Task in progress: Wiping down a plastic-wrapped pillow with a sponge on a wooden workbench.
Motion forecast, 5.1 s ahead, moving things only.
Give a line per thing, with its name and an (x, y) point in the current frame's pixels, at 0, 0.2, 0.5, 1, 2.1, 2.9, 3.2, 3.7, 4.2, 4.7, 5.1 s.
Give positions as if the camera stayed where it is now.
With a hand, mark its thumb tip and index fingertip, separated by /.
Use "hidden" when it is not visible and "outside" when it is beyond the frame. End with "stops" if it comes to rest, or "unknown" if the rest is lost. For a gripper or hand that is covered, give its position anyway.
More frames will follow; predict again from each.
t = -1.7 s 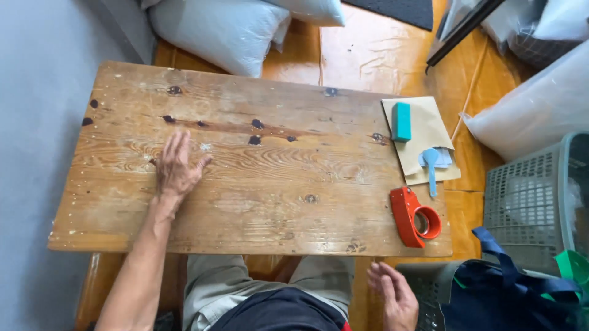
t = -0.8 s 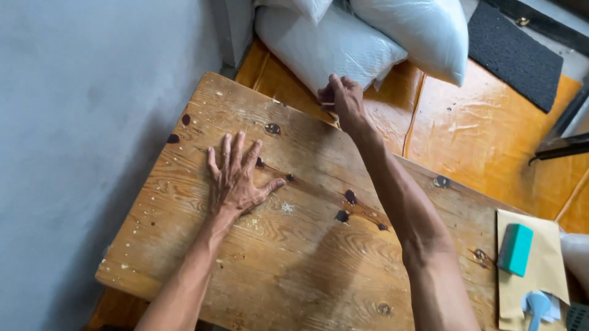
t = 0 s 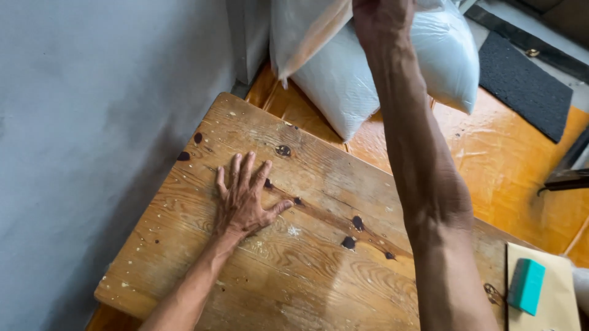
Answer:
plastic-wrapped white striped pillow: (310, 81) (305, 113) (299, 240) (318, 270) (333, 316) (318, 254) outside outside outside outside outside
teal rectangular sponge brush: (526, 286) (526, 286) (526, 286) (526, 286) (526, 286) (526, 286) (526, 286) (526, 286) (538, 279) (527, 260) (390, 235)
left hand: (289, 204)/(267, 160) (273, 200)/(256, 158) (246, 208)/(236, 174) (183, 200)/(173, 185) (220, 302)/(218, 255) (222, 260)/(175, 307) outside/(346, 313) outside/(358, 325) outside outside outside

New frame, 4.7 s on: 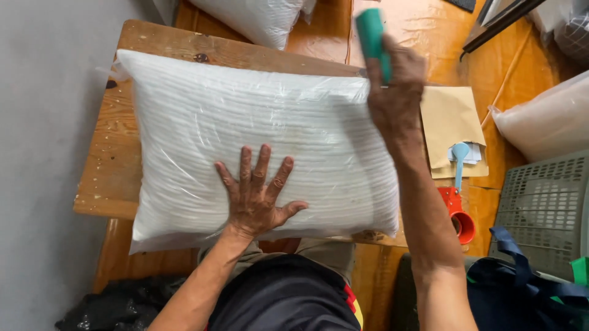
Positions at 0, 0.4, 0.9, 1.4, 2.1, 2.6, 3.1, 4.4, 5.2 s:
plastic-wrapped white striped pillow: (262, 154) (258, 157) (253, 157) (260, 149) (268, 147) (277, 152) (280, 156) (277, 143) (278, 146)
teal rectangular sponge brush: (374, 44) (282, 73) (369, 57) (385, 84) (419, 65) (284, 124) (406, 100) (308, 128) (394, 156)
left hand: (308, 203)/(294, 157) (306, 209)/(293, 164) (312, 208)/(293, 164) (312, 202)/(294, 155) (314, 200)/(294, 153) (309, 192)/(277, 144) (315, 197)/(285, 141) (274, 173)/(259, 104) (272, 166)/(259, 105)
right hand: (375, 59)/(383, 37) (291, 98)/(293, 85) (370, 74)/(378, 53) (386, 100)/(387, 84) (420, 83)/(432, 61) (306, 146)/(301, 121) (405, 108)/(420, 98) (310, 148)/(325, 124) (398, 166)/(400, 153)

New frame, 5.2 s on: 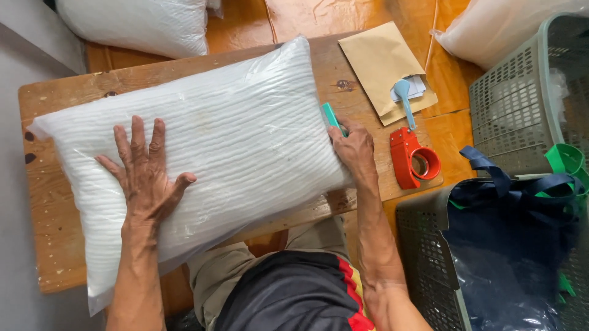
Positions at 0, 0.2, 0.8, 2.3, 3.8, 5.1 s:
teal rectangular sponge brush: (332, 120) (321, 116) (304, 130) (282, 144) (343, 161) (306, 199)
left hand: (194, 179)/(158, 123) (177, 177)/(155, 120) (198, 171)/(158, 119) (192, 163)/(156, 116) (194, 160)/(159, 114) (197, 152)/(162, 112)
right hand: (333, 129)/(334, 116) (310, 133)/(328, 105) (301, 146)/(308, 116) (284, 163)/(285, 139) (336, 176)/(356, 156) (305, 212)/(320, 191)

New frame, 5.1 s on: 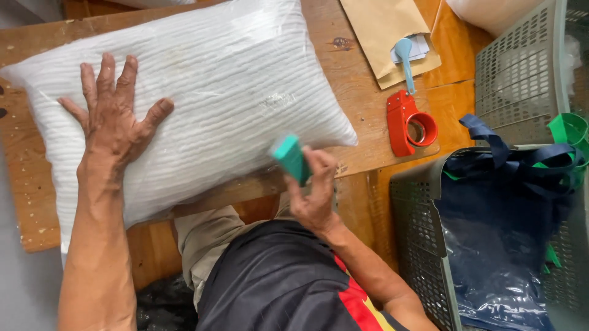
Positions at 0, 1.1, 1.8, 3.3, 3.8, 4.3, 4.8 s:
plastic-wrapped white striped pillow: (175, 106) (169, 110) (172, 109) (161, 117) (150, 127) (148, 136) (143, 132)
teal rectangular sponge brush: (292, 159) (243, 11) (329, 107) (300, 3) outside outside (163, 20)
left hand: (170, 101)/(133, 58) (241, 130)/(192, 66) (241, 129)/(190, 64) (244, 133)/(187, 72) (253, 147)/(199, 92) (251, 148)/(192, 92) (249, 156)/(144, 116)
right hand: (291, 173)/(307, 150) (266, 8)/outside (338, 115)/(318, 95) (307, 20)/outside (204, 0)/(205, 15) outside (219, 45)/(179, 10)

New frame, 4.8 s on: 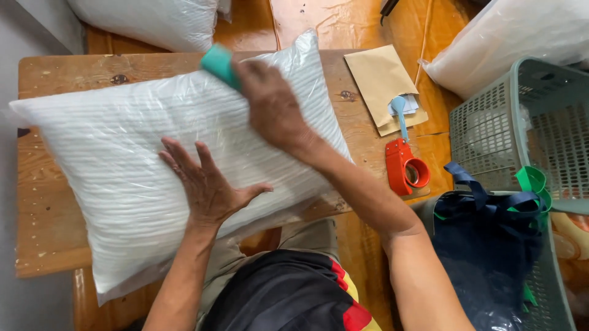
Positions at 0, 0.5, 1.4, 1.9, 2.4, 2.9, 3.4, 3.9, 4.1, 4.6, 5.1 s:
plastic-wrapped white striped pillow: (189, 158) (195, 159) (193, 155) (197, 151) (203, 147) (213, 145) (212, 143) (221, 147) (225, 145) (228, 142) (227, 148)
teal rectangular sponge brush: (222, 67) (263, 42) (311, 25) (231, 76) (324, 83) (386, 158) (328, 65) (252, 94) (349, 75) (228, 177) (348, 94)
left hand: (275, 186)/(198, 145) (281, 190)/(222, 148) (278, 187)/(207, 145) (275, 188)/(197, 143) (277, 178)/(230, 121) (255, 176)/(198, 114) (146, 190)/(105, 153) (153, 184)/(109, 174) (162, 186)/(117, 177) (175, 194)/(126, 188) (172, 200)/(131, 192)
right hand: (262, 90)/(237, 62) (287, 42)/(283, 49) (316, 40)/(312, 26) (259, 98)/(248, 68) (330, 99)/(321, 72) (390, 169)/(391, 141) (337, 72)/(332, 77) (280, 114)/(269, 89) (348, 87)/(350, 78) (256, 181)/(243, 159) (354, 109)/(352, 92)

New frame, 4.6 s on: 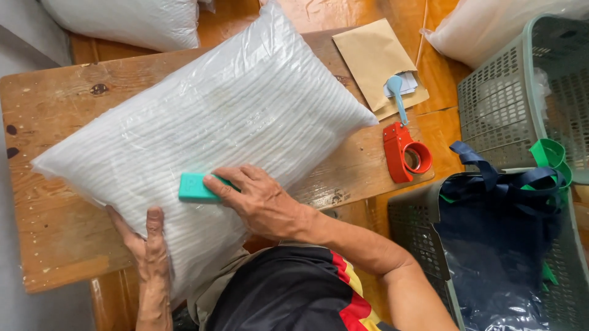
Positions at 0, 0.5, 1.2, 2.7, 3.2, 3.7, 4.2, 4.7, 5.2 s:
plastic-wrapped white striped pillow: (207, 147) (209, 153) (210, 147) (218, 146) (217, 151) (245, 120) (245, 127) (238, 122) (238, 138)
teal rectangular sponge brush: (202, 188) (329, 82) (305, 123) (267, 229) (276, 163) (340, 103) (278, 200) (212, 256) (281, 111)
left hand: (153, 209)/(108, 206) (154, 214)/(116, 209) (155, 212)/(117, 211) (157, 212)/(119, 204) (154, 216)/(120, 216) (214, 176)/(170, 182) (208, 197)/(164, 196) (195, 220)/(200, 227) (221, 228)/(221, 235)
right hand: (235, 188)/(216, 168) (336, 98)/(334, 79) (314, 145)/(322, 120) (284, 225)/(278, 206) (286, 181)/(290, 152) (334, 120)/(348, 95) (290, 206)/(287, 186) (234, 259)/(214, 244) (289, 133)/(290, 107)

